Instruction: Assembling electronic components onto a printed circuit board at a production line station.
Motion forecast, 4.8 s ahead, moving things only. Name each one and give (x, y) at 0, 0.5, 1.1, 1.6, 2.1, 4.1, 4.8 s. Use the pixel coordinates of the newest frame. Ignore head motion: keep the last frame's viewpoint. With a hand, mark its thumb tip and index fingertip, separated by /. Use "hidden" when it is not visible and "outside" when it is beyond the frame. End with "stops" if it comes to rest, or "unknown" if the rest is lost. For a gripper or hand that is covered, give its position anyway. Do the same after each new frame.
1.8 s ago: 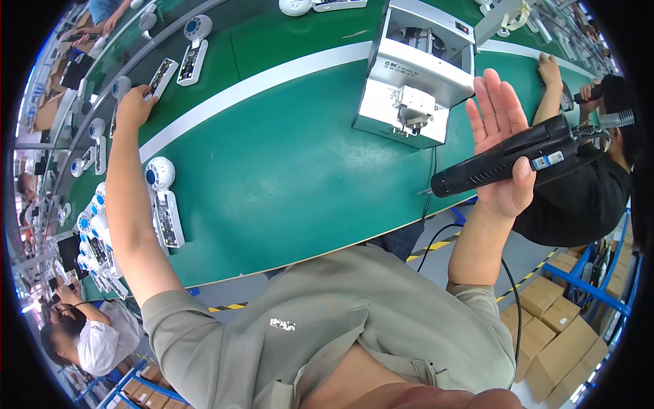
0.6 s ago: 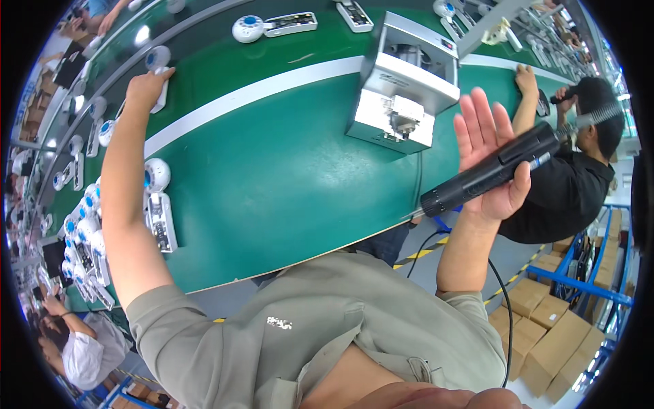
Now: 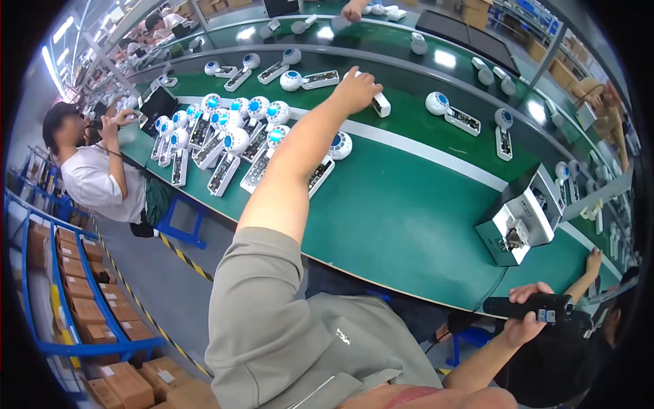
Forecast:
black electric screwdriver: (529, 308) (535, 304) (560, 266) (546, 268) (542, 267) (533, 259) (554, 256)
white handheld fan with exposed circuit board: (370, 93) (437, 233) (451, 242) (449, 247) stops
left hand: (371, 99)/(374, 88) (444, 236)/(455, 231) (444, 245)/(453, 235) (446, 243)/(457, 242) (449, 246)/(456, 246) (449, 244)/(450, 239) (443, 244)/(450, 238)
right hand: (532, 313)/(541, 281) (539, 309)/(541, 281) (573, 266)/(576, 245) (565, 271)/(565, 246) (556, 270)/(558, 237) (545, 260)/(543, 237) (576, 262)/(577, 236)

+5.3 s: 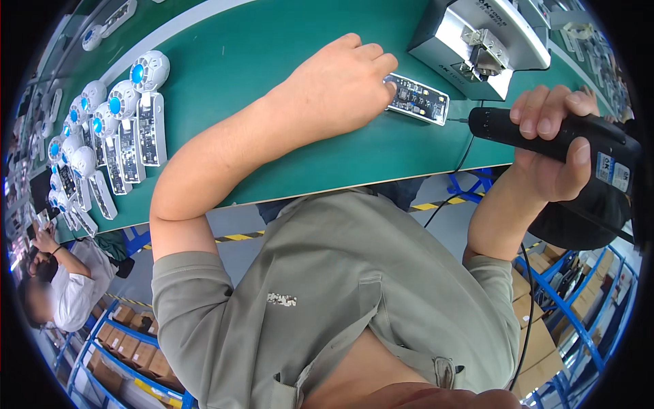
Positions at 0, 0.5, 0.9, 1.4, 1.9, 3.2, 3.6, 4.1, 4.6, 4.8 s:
black electric screwdriver: (554, 137) (539, 138) (567, 124) (547, 107) (517, 99) (541, 129) (515, 125) (508, 137) (505, 137) (502, 147)
white handheld fan with exposed circuit board: (391, 92) (398, 88) (409, 109) (400, 103) (398, 104) (396, 110) (388, 113) (385, 110) stops
left hand: (374, 92)/(375, 84) (370, 93)/(375, 84) (378, 109)/(385, 97) (391, 107)/(385, 102) (384, 114)/(390, 99) (383, 114)/(390, 99) (384, 114)/(389, 100) (390, 113)/(388, 103) stops
right hand: (580, 148)/(571, 87) (555, 150)/(548, 104) (616, 166)/(614, 118) (593, 127)/(581, 71) (547, 114)/(524, 49) (586, 157)/(577, 89) (537, 145)/(529, 78) (537, 165)/(531, 95) (531, 171)/(530, 104) (518, 186)/(514, 121)

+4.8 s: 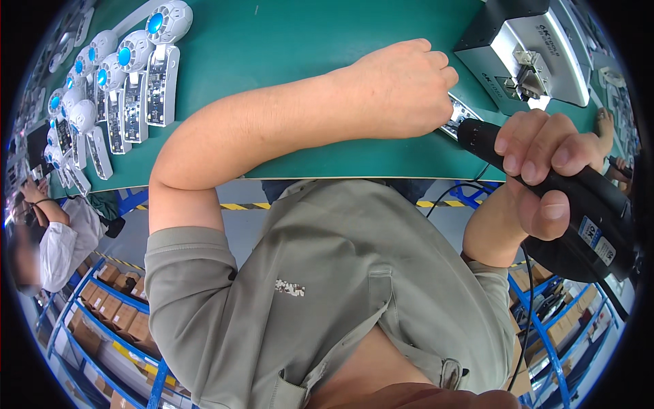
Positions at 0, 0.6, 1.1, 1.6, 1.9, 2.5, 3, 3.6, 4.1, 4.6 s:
black electric screwdriver: (547, 179) (576, 192) (564, 171) (561, 168) (565, 166) (617, 176) (577, 158) (565, 151) (559, 158) (601, 172)
white handheld fan with exposed circuit board: (443, 110) (416, 90) hidden hidden hidden hidden hidden hidden hidden hidden
left hand: (427, 107)/(421, 98) (390, 62)/(390, 56) outside outside outside (418, 128)/(430, 109) stops
right hand: (550, 219)/(565, 160) (580, 204)/(594, 166) (554, 165)/(564, 138) (546, 155)/(557, 137) (552, 154)/(564, 134) unknown

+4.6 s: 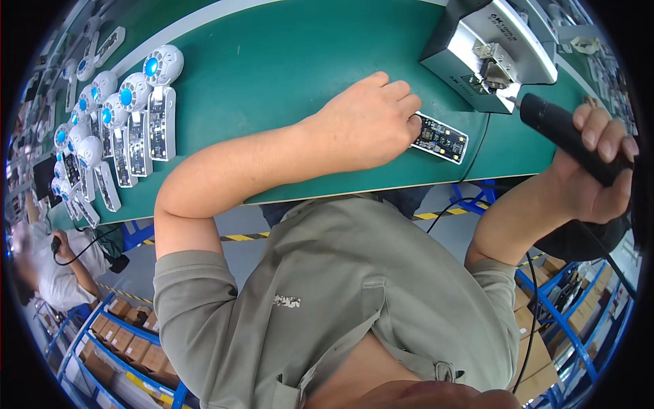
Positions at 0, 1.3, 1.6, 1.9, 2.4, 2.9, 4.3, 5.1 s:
black electric screwdriver: (577, 141) (558, 160) (564, 163) (581, 131) (565, 164) (550, 192) (566, 144) (526, 162)
right hand: (623, 187)/(624, 141) (563, 162)/(566, 129) (579, 165)/(581, 131) (609, 155)/(613, 108) (587, 183)/(589, 129) (566, 217)/(570, 163) (596, 171)/(592, 116) (532, 188)/(537, 123)

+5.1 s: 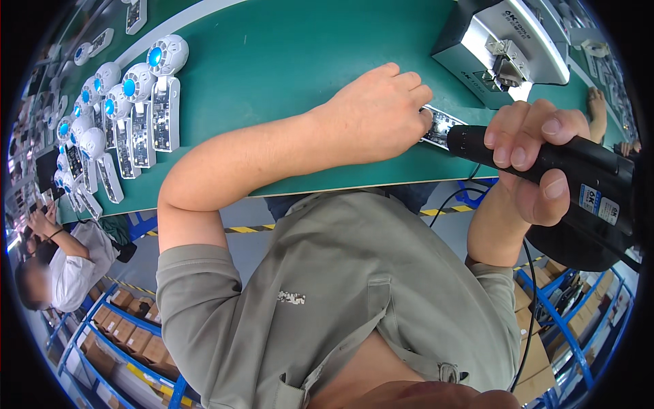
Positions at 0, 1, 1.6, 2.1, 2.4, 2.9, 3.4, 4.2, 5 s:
black electric screwdriver: (540, 162) (558, 159) (554, 154) (554, 151) (550, 150) (546, 146) (587, 177) (615, 161) (570, 131)
white handheld fan with exposed circuit board: (424, 123) (307, 106) outside outside stops
white handheld fan with exposed circuit board: hidden hidden hidden hidden hidden hidden (435, 220) (423, 118) (416, 111)
left hand: (407, 132)/(413, 114) (347, 66)/(345, 60) outside outside outside outside (400, 108)/(407, 92) (392, 119)/(404, 101) (389, 115)/(403, 98)
right hand: (544, 189)/(551, 122) (564, 158)/(565, 123) (549, 147)/(551, 116) (548, 143)/(550, 114) (540, 147)/(545, 121) (534, 136)/(541, 111) (592, 178)/(594, 135) unknown

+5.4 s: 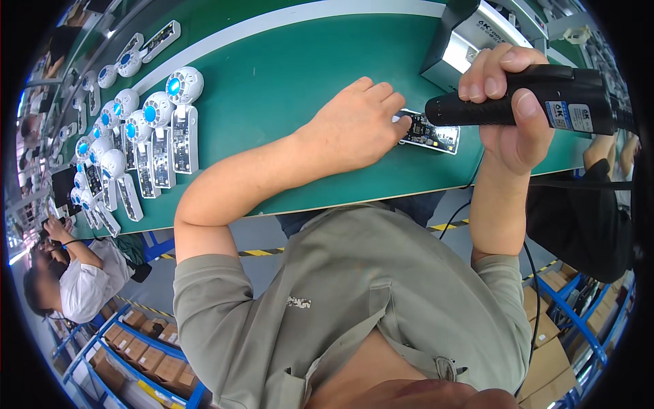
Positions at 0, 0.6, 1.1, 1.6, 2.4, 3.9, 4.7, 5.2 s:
black electric screwdriver: (521, 104) (516, 98) (596, 129) (575, 101) (549, 122) (546, 151) (542, 158) (567, 119)
right hand: (519, 103)/(507, 59) (490, 101)/(496, 71) (605, 131)/(599, 96) (579, 100)/(574, 71) (535, 119)/(536, 92) (550, 167)/(545, 117) (543, 176)/(543, 137) (605, 148)/(602, 93)

